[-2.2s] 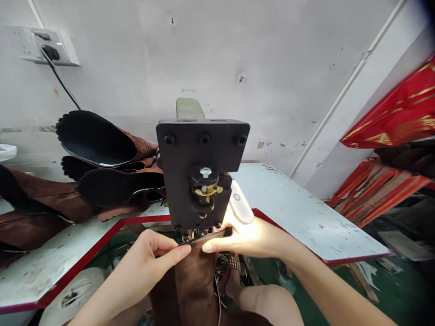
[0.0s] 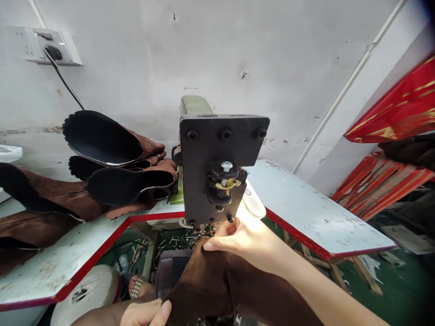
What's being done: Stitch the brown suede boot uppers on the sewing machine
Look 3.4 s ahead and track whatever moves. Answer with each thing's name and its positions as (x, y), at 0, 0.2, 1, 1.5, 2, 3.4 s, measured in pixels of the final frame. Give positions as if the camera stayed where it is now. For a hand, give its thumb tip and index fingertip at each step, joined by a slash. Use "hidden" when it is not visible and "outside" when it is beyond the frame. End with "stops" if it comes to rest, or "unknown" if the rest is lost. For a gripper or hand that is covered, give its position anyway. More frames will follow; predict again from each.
brown suede boot upper: (214, 290) (210, 288) (190, 308) (197, 321) (195, 319) outside
right hand: (204, 244)/(223, 239) (200, 245)/(203, 227) (207, 283)/(210, 264) (225, 275)/(225, 286) (213, 250)/(205, 251) (189, 284)/(182, 280)

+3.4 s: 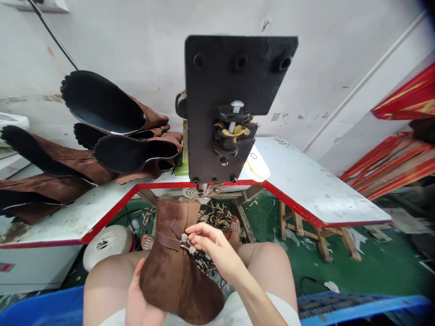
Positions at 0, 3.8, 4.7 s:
brown suede boot upper: (177, 264) hidden (117, 92)
brown suede boot upper: hidden (275, 257) (227, 224)
left hand: (148, 259)/(166, 248) (264, 232)/(242, 224) (203, 206)/(199, 226)
right hand: (192, 236)/(186, 233) (333, 250)/(308, 250) (232, 199)/(237, 207)

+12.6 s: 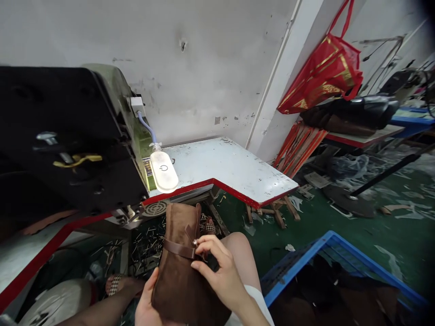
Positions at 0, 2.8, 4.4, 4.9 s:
brown suede boot upper: (184, 267) (239, 249) hidden (216, 149)
brown suede boot upper: hidden hidden outside (406, 277)
left hand: (166, 271)/(175, 261) (246, 257)/(265, 250) unknown
right hand: (195, 257)/(198, 254) (321, 290)/(312, 292) outside (393, 292)/(380, 278)

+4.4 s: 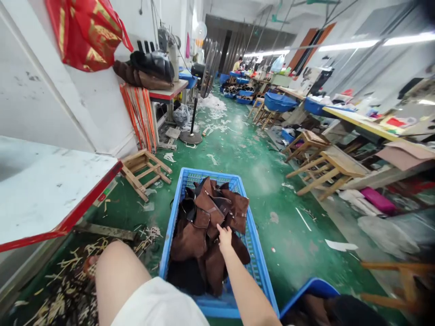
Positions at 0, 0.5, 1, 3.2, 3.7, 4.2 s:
brown suede boot upper: (212, 214) (100, 274) hidden hidden hidden hidden
right hand: (209, 221)/(211, 217) (91, 309)/(81, 303) unknown

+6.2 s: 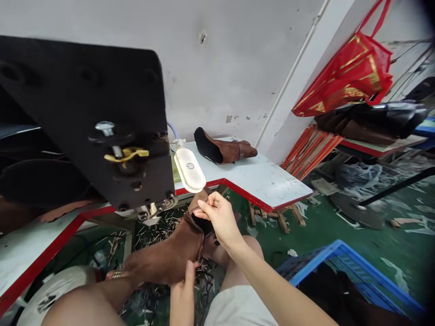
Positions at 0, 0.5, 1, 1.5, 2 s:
brown suede boot upper: (173, 252) (198, 252) (198, 263) (206, 244) (216, 249)
left hand: (182, 260)/(181, 249) (191, 253)/(198, 244) (189, 273)/(189, 261) (187, 259)/(195, 245) (192, 245)/(204, 238)
right hand: (198, 199)/(212, 205) (195, 260)/(189, 253) (217, 237)/(217, 244) (235, 194)/(228, 185) (230, 229)/(229, 230)

